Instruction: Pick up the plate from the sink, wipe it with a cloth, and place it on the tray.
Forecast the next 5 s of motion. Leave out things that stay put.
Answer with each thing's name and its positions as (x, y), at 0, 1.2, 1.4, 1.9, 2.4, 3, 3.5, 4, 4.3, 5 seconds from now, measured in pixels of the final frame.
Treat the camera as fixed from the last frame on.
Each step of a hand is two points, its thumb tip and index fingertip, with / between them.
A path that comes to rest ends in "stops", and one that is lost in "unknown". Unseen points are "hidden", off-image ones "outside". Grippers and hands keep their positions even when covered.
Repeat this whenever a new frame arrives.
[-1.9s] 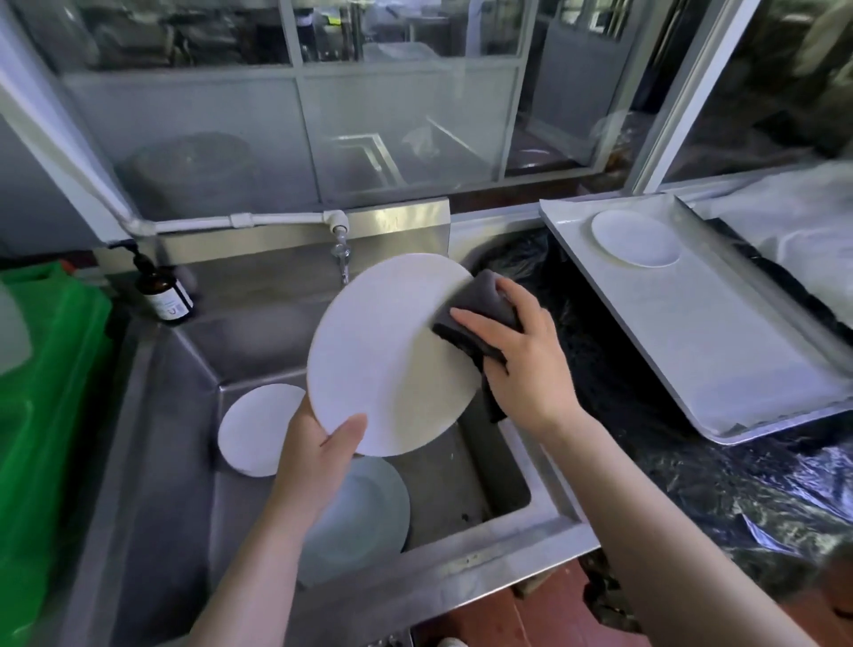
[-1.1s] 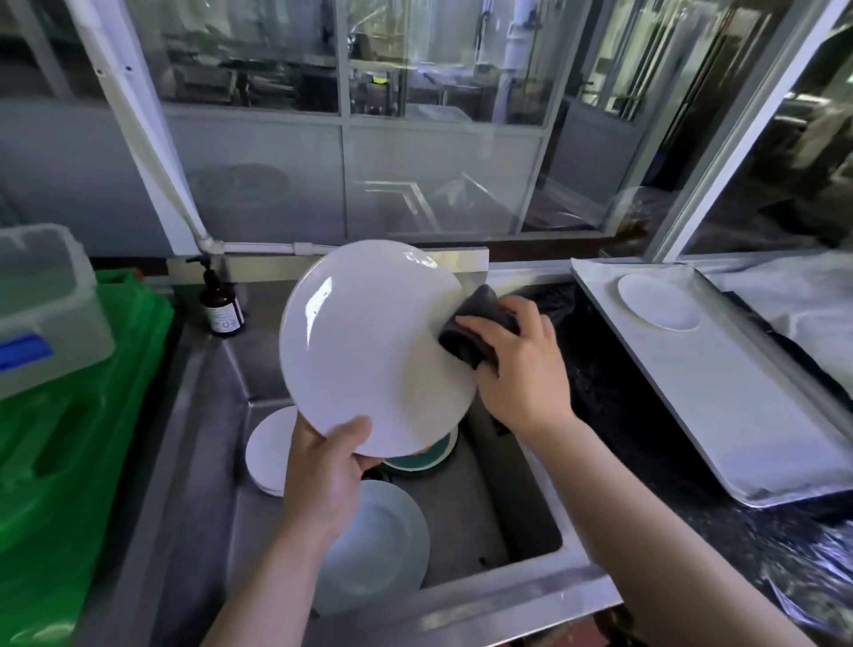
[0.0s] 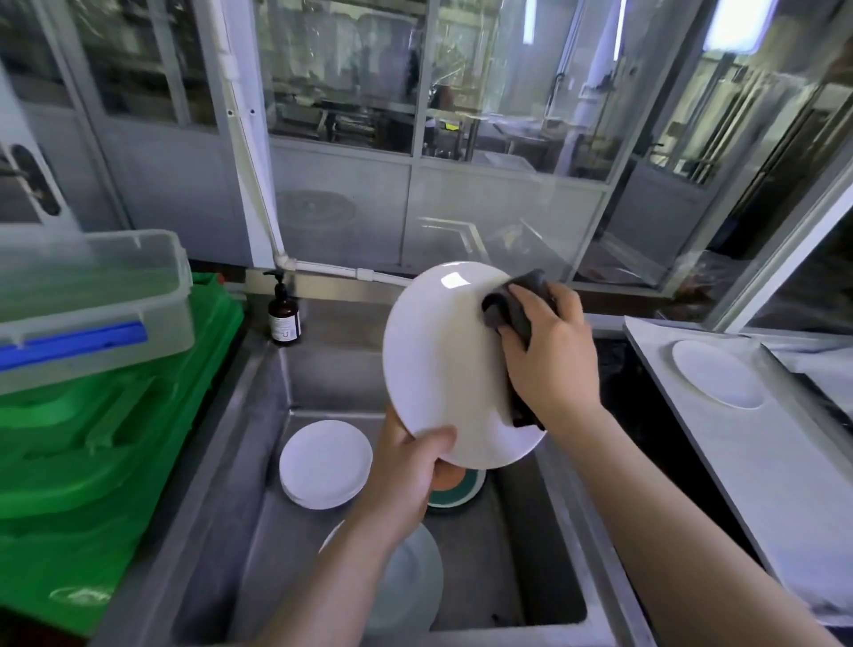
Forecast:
white plate: (464, 364) (461, 373) (452, 375) (438, 360) (485, 244) (512, 106) (461, 142) (490, 202) (464, 201) (394, 84)
dark gray cloth: (517, 317) (417, 379) (410, 398) (436, 428) (532, 287) (520, 148) (530, 186) (510, 262) (517, 279) (539, 261)
left hand: (448, 435)/(453, 388) (443, 451)/(451, 389) (447, 460)/(448, 410) (387, 384)/(429, 384) (424, 266)/(439, 253) (439, 139)/(474, 111) (385, 158)/(412, 151) (410, 251)/(430, 205) (372, 248)/(420, 192) (334, 144)/(348, 118)
right hand: (503, 320)/(515, 282) (442, 402)/(399, 363) (446, 419)/(392, 388) (477, 446)/(420, 430) (541, 324)/(528, 268) (517, 186)/(520, 108) (528, 218)/(541, 150) (649, 134)/(498, 151) (543, 182)/(535, 173) (552, 205)/(558, 203)

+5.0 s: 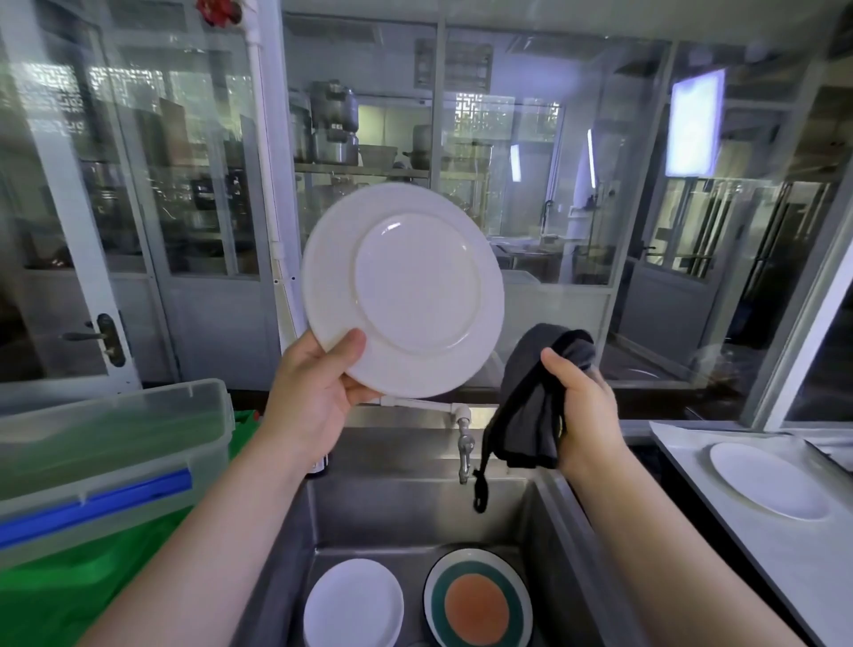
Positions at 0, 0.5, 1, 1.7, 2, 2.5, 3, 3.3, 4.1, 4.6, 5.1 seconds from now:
white plate: (403, 289) (397, 271) (427, 305) (430, 328) (440, 372) (389, 332) (398, 328) (427, 345) (397, 333) (406, 315) (469, 423)
dark gray cloth: (536, 398) (443, 348) (472, 265) (416, 335) (420, 278) (484, 375) (476, 431) (483, 447) (532, 356) (435, 381) (569, 478)
left hand: (360, 335)/(370, 313) (387, 329)/(395, 312) (412, 361)/(414, 338) (410, 378)/(421, 367) (419, 396)/(434, 392) (360, 372)/(366, 347) (343, 362)/(352, 337) (371, 380)/(390, 361) (325, 320)/(342, 305) (389, 339)/(401, 324) (434, 428)/(441, 418)
right hand: (538, 352)/(544, 347) (439, 386)/(435, 331) (473, 290)/(457, 249) (422, 368)/(399, 318) (423, 291)/(394, 248) (475, 361)/(467, 335) (497, 347)/(475, 357) (487, 343)/(492, 339) (526, 308)/(537, 297) (408, 376)/(427, 322) (549, 441)/(564, 416)

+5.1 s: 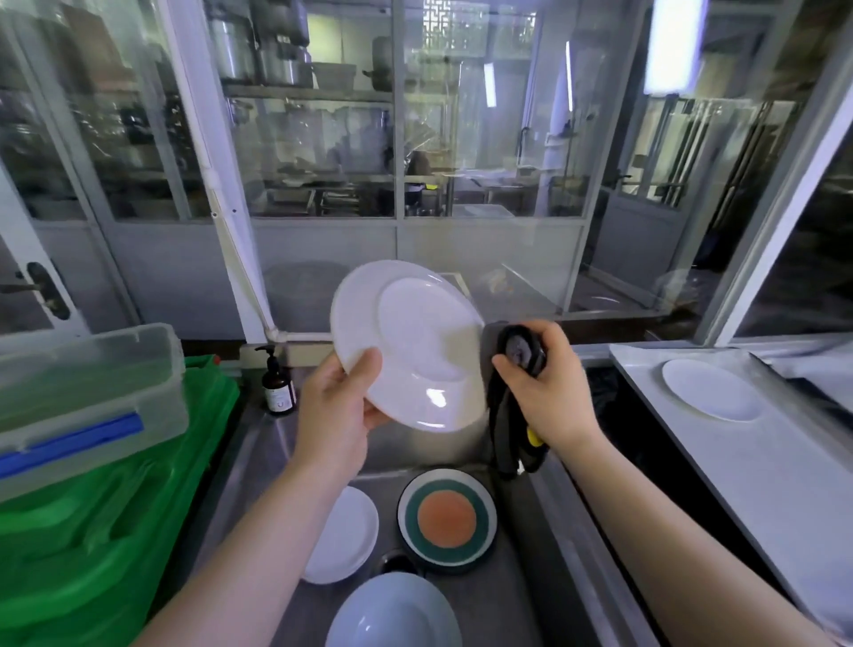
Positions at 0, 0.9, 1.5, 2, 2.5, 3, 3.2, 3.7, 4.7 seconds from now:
white plate: (411, 345) (488, 520) (541, 494) (576, 440) (661, 437) (744, 410) (727, 398) (715, 392) (703, 387)
dark gray cloth: (514, 394) (607, 642) outside stops
left hand: (375, 352)/(380, 341) (470, 519)/(489, 512) (545, 537)/(545, 538) (493, 473)/(514, 450) (607, 431)/(610, 398) (717, 408)/(707, 390) (705, 406)/(692, 395) (681, 417)/(679, 396) (672, 452)/(670, 429)
right hand: (495, 360)/(510, 334) (581, 638)/(586, 601) (549, 474)/(545, 494) (625, 476)/(611, 443) (719, 481)/(713, 477) (798, 433)/(792, 428) (777, 417)/(773, 416) (756, 409)/(754, 409) (725, 456)/(714, 445)

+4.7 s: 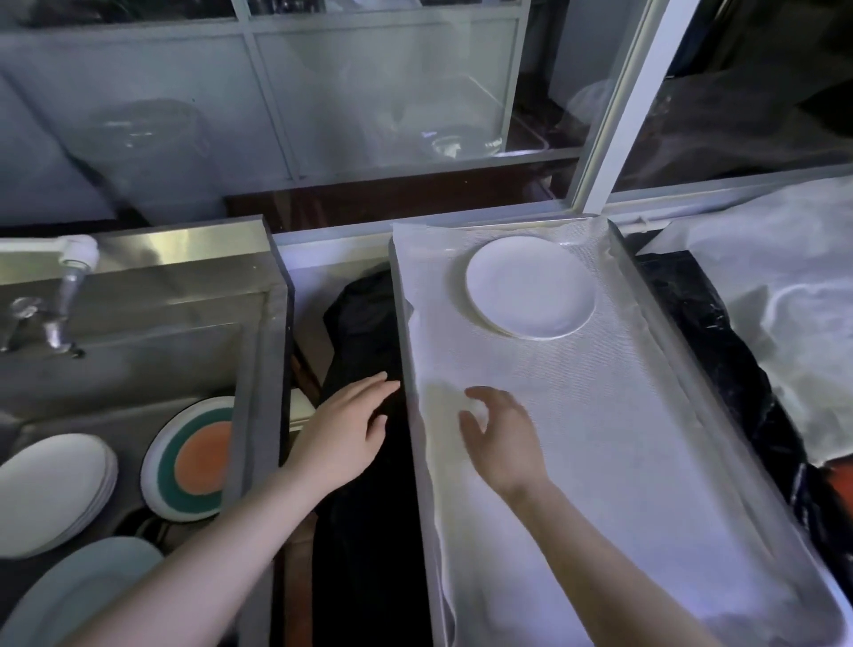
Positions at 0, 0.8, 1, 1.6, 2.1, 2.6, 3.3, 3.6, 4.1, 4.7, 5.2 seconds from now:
white plate: (51, 492) (51, 492) (51, 492) (51, 492) (72, 492) (69, 503) outside outside (41, 553) (19, 565) outside
left hand: (383, 411)/(397, 373) outside outside outside outside outside outside outside outside outside outside
right hand: (465, 410)/(468, 387) outside outside (54, 527)/(63, 539) (86, 506)/(97, 516) (78, 524)/(85, 525) outside outside/(4, 633) outside/(194, 646) outside outside

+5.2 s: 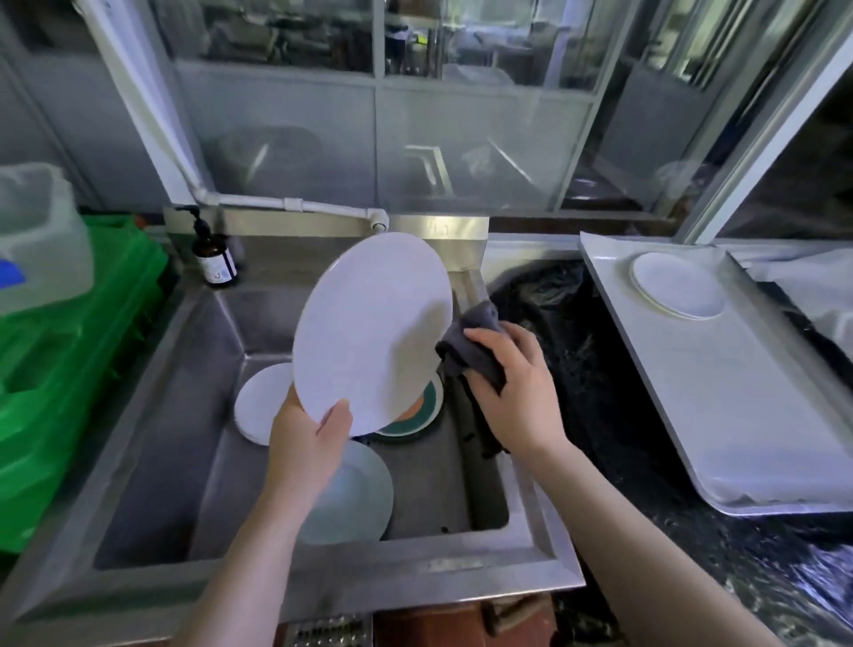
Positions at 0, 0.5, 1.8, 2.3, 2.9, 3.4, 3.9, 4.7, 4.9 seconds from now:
dark gray cloth: (472, 352) (347, 277) (318, 219) (300, 270) (171, 275) (267, 202) (173, 296) (298, 248) (259, 293)
white plate: (373, 334) (266, 248) (271, 275) (230, 264) (276, 281) (273, 279) (254, 252) (231, 221) (235, 210)
left hand: (333, 405)/(337, 380) (255, 341)/(261, 299) (268, 362)/(276, 312) (229, 352)/(231, 297) (264, 367)/(272, 319) (269, 366)/(276, 314) (259, 369)/(255, 318) (177, 276)/(199, 242) (184, 274)/(201, 243)
right hand: (471, 368)/(471, 330) (376, 310)/(340, 282) (321, 232)/(315, 195) (308, 288)/(290, 242) (214, 309)/(166, 273) (272, 220)/(268, 173) (221, 324)/(165, 299) (326, 292)/(287, 251) (296, 323)/(249, 292)

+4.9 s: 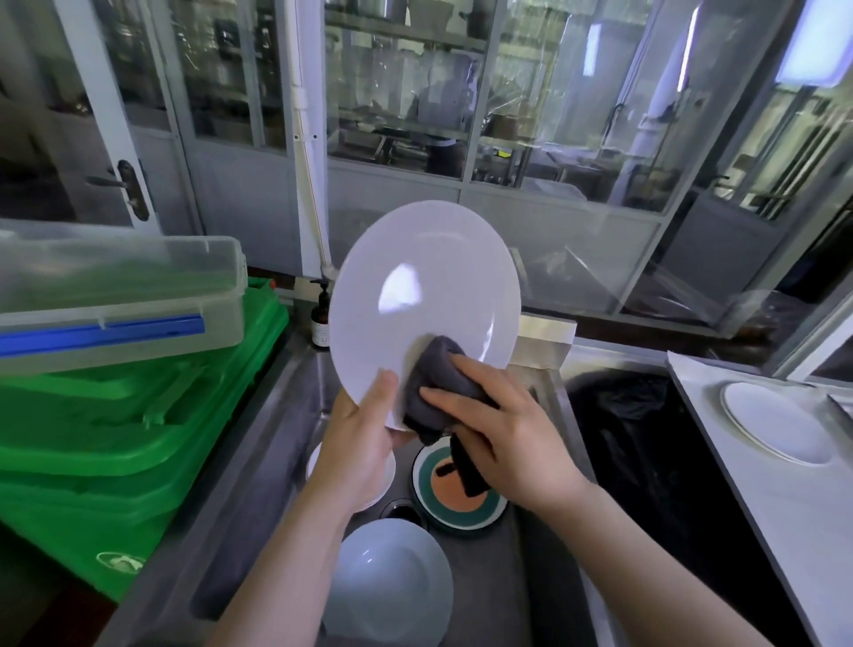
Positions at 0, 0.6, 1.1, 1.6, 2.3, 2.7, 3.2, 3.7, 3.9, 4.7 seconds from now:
dark gray cloth: (443, 390) (552, 317) (544, 362) (587, 303) (472, 259) (572, 235) (552, 206) (533, 215) (455, 227) (527, 253)
white plate: (425, 315) (512, 302) (479, 290) (459, 254) (442, 213) (486, 236) (488, 242) (490, 258) (500, 263) (431, 207)
left hand: (393, 367)/(398, 339) (443, 345)/(454, 319) (396, 305)/(386, 267) (390, 264)/(412, 246) (421, 251)/(432, 229) (451, 281)/(472, 272) (454, 283)/(473, 271) (461, 288)/(472, 294) (463, 301)/(492, 268) (396, 227)/(400, 202)
right hand: (461, 418)/(432, 386) (624, 255)/(547, 255) (562, 283)/(523, 275) (614, 261)/(595, 247) (462, 289)/(454, 250) (563, 247)/(568, 213) (548, 227)/(549, 197) (525, 231)/(521, 199) (443, 255)/(425, 231) (511, 262)/(515, 228)

